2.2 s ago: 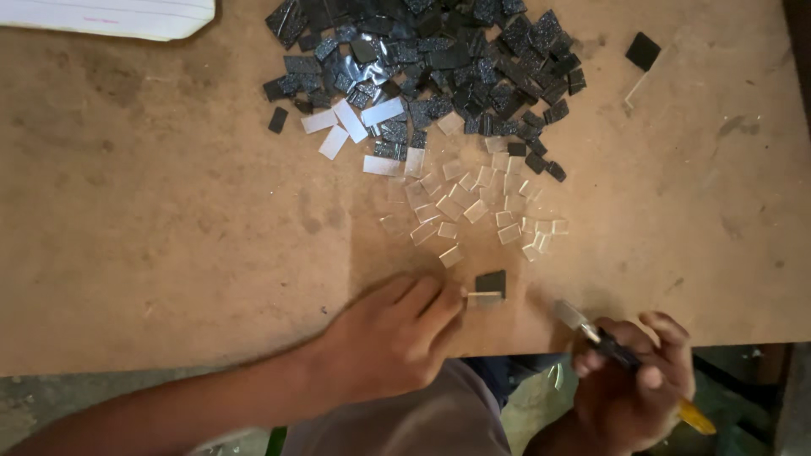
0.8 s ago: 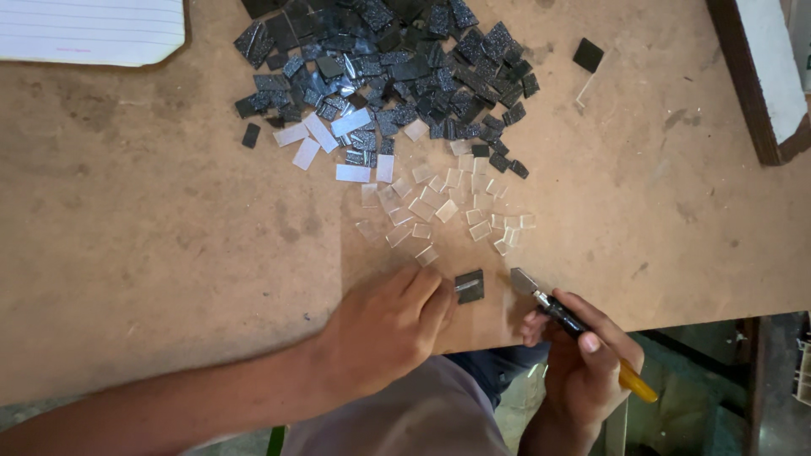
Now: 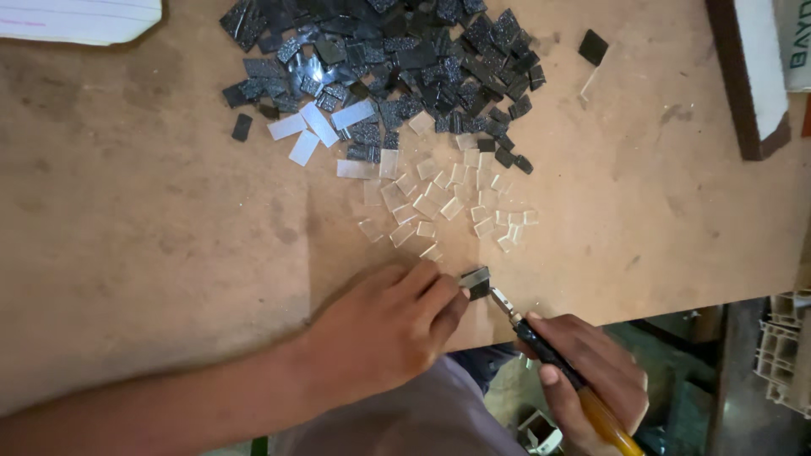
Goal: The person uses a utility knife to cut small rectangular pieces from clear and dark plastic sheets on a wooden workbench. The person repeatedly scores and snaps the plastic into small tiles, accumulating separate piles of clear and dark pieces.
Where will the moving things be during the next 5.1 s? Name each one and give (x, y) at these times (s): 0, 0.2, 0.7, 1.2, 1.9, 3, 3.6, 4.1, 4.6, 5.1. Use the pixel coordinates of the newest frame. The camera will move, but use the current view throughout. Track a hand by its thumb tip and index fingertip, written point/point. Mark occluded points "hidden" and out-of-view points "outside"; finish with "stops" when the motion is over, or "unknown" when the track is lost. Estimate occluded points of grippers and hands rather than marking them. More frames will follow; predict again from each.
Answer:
glass cutter with black and yellow handle: (560, 367) (554, 363) (554, 366) (545, 363) (547, 362) (526, 375) (523, 376) (522, 381) (545, 357) (528, 357)
clear glass strip: (468, 280) (467, 280) (465, 292) (476, 285) (476, 288) (477, 287) (480, 286) (481, 284) (473, 293) (478, 295)
left hand: (430, 333)/(455, 293) (429, 335)/(457, 291) (428, 328)/(430, 294) (442, 318)/(440, 292) (438, 321)/(435, 287) (428, 335)/(439, 297) (431, 325)/(442, 294) (431, 324)/(444, 293) (452, 318)/(435, 306) (452, 325)/(436, 308)
right hand: (539, 358)/(542, 315) (535, 355)/(536, 314) (534, 356)/(540, 314) (525, 350)/(522, 311) (526, 338)/(524, 304) (509, 351)/(508, 320) (505, 353)/(499, 318) (506, 355)/(499, 321) (520, 367)/(542, 331) (537, 379)/(543, 333)

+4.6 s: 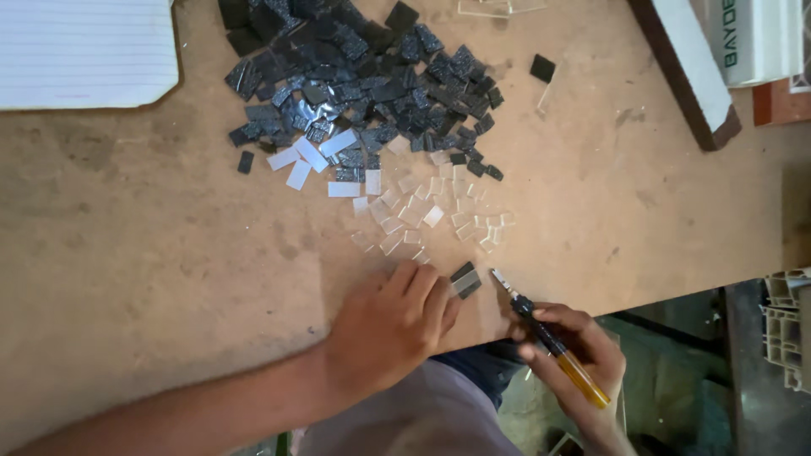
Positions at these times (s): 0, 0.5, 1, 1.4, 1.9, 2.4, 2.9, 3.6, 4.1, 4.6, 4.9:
glass cutter with black and yellow handle: (547, 337) (535, 341) (544, 343) (540, 345) (555, 351) (524, 353) (524, 349) (529, 341) (528, 341) (543, 340) (527, 330)
clear glass strip: (468, 280) (472, 281) (483, 277) (489, 276) (483, 274) (489, 283) (486, 282) (489, 267) stops
left hand: (451, 305)/(434, 296) (452, 311)/(435, 297) (434, 323)/(464, 280) (437, 317)/(454, 278) (434, 333)/(428, 305) (437, 332)/(464, 291) (437, 328)/(472, 284) (429, 323)/(466, 273) (436, 322)/(466, 272) stops
right hand: (525, 349)/(542, 312) (544, 360)/(547, 317) (559, 351)/(545, 338) (535, 354)/(551, 336) (543, 348)/(563, 335) (519, 359)/(539, 343) (517, 357)/(538, 341) (523, 349)/(539, 334) (521, 349)/(538, 335) (535, 345)/(555, 333) (524, 346)/(541, 333)

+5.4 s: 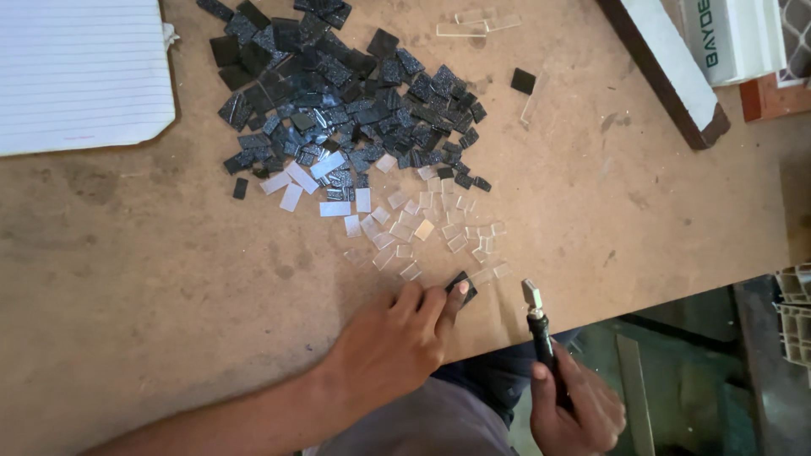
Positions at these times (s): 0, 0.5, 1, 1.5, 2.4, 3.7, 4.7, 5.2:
glass cutter with black and yellow handle: (545, 351) (564, 342) (533, 353) (553, 353) (612, 322) (564, 343) (578, 343) (579, 345)
clear glass strip: (530, 106) (530, 106) (530, 106) (538, 154) (557, 254) (472, 300) (473, 299) (467, 289)
left hand: (427, 335)/(448, 287) (414, 328)/(441, 282) (413, 341)/(465, 291) (551, 172)/(531, 151) (538, 253)/(540, 246) (438, 341)/(448, 311) (440, 338)/(465, 296) (440, 337)/(457, 294)
right hand: (529, 350)/(547, 334) (560, 354)/(580, 342) (529, 368)/(548, 353) (552, 371)/(572, 356) (584, 338)/(584, 304) (569, 358)/(580, 335) (576, 349)/(595, 333) (575, 349)/(592, 335)

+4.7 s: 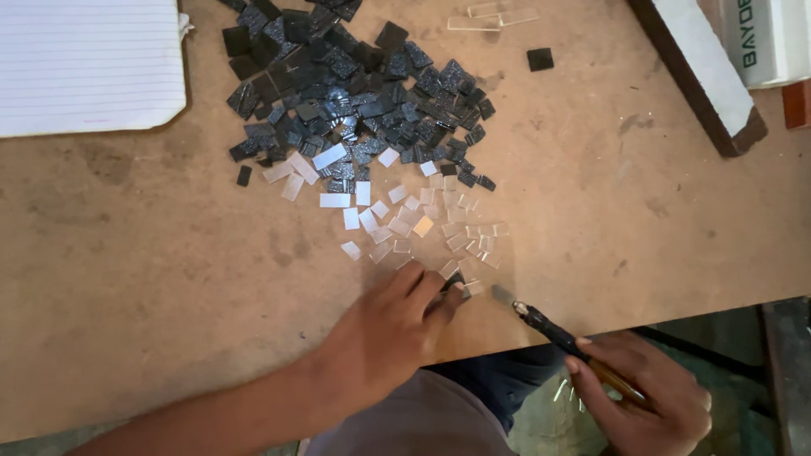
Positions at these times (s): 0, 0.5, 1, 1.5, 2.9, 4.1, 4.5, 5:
glass cutter with black and yellow handle: (572, 346) (572, 348) (548, 348) (531, 316) (524, 329) (537, 352) (557, 356) (524, 351)
clear glass strip: (464, 291) (459, 281) (460, 277) (446, 264) (437, 251) (449, 262) (456, 273) (466, 268)
left hand: (427, 329)/(456, 288) (428, 328)/(449, 286) (437, 323)/(441, 299) (436, 324)/(446, 288) (421, 322)/(440, 271) (421, 325)/(446, 274) (416, 333)/(442, 283) (417, 330)/(448, 279)
right hand: (569, 351)/(590, 337) (568, 352)/(587, 339) (551, 360)/(561, 339) (504, 316)/(501, 288) (497, 313)/(493, 286) (506, 330)/(503, 305) (524, 330)/(524, 307) (493, 326)/(494, 302)

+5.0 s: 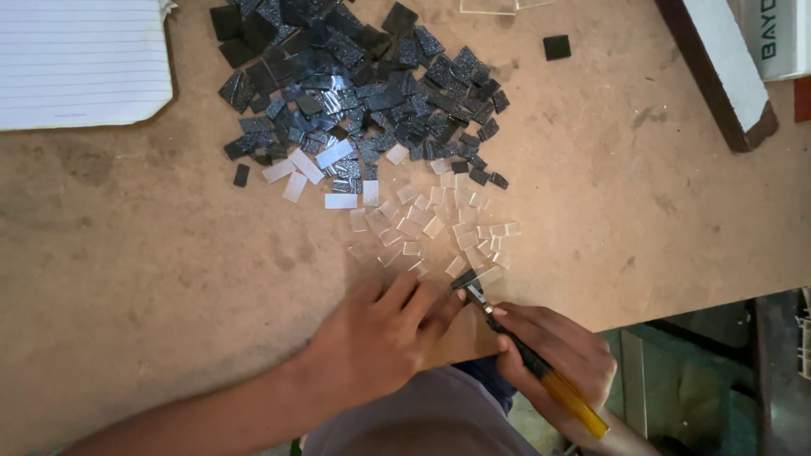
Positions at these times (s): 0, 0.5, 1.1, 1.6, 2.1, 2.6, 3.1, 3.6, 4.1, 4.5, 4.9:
glass cutter with black and yellow handle: (535, 361) (524, 366) (576, 372) (545, 363) (458, 368) (559, 316) (548, 350) (524, 353) (537, 367) (533, 361) (539, 320)
clear glass strip: (480, 281) (476, 279) (475, 290) (473, 290) (476, 289) (477, 306) (477, 300) (474, 301) (486, 305) stops
dark square tile: (466, 286) (466, 286) (468, 291) (463, 293) (463, 288) (462, 303) stops
left hand: (423, 339)/(455, 287) (422, 340)/(450, 290) (428, 339)/(455, 292) (464, 328)/(446, 298) (464, 321)/(460, 291) (461, 338)/(454, 310) (432, 355)/(462, 307) (432, 352)/(463, 306) (426, 358)/(459, 315) (426, 356)/(461, 313) (425, 353)/(469, 308)
right hand: (502, 334)/(504, 310) (494, 330)/(492, 307) (532, 347)/(548, 324) (555, 387)/(568, 348) (455, 371)/(476, 367) (562, 320)/(569, 299) (541, 354)/(552, 327) (531, 366)/(552, 356) (530, 370)/(549, 359) (525, 367)/(542, 353) (538, 331)/(554, 315)

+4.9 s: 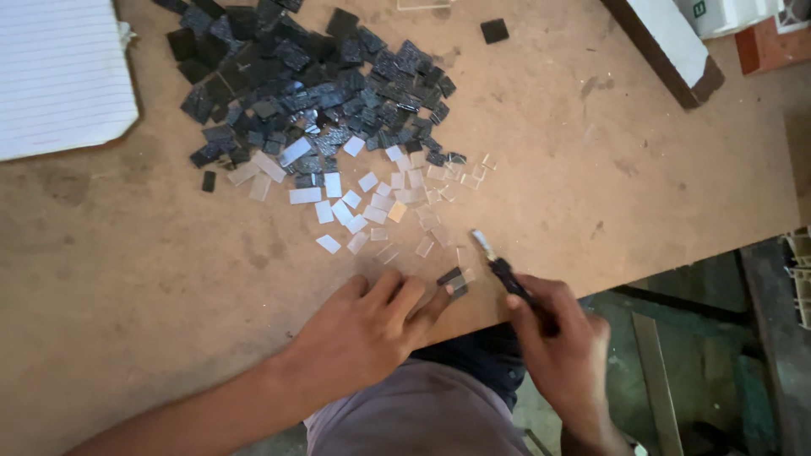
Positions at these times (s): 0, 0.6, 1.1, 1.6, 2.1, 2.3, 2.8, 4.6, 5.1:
glass cutter with black and yellow handle: (518, 291) (520, 338) (532, 353) (527, 290) (531, 309) (555, 294) (541, 252) hidden hidden
left hand: (405, 331)/(443, 283) (407, 326)/(447, 281) (394, 342)/(433, 292) (402, 412)/(423, 378) (408, 439)/(444, 427) (421, 449)/(454, 438) outside (109, 325)/(92, 308) (273, 386)/(275, 357)
right hand: (518, 302)/(532, 286) (517, 348)/(535, 337) (530, 363)/(534, 343) (529, 313)/(530, 295) (531, 310)/(537, 293) (546, 298)/(561, 278) (537, 269)/(556, 251) unknown

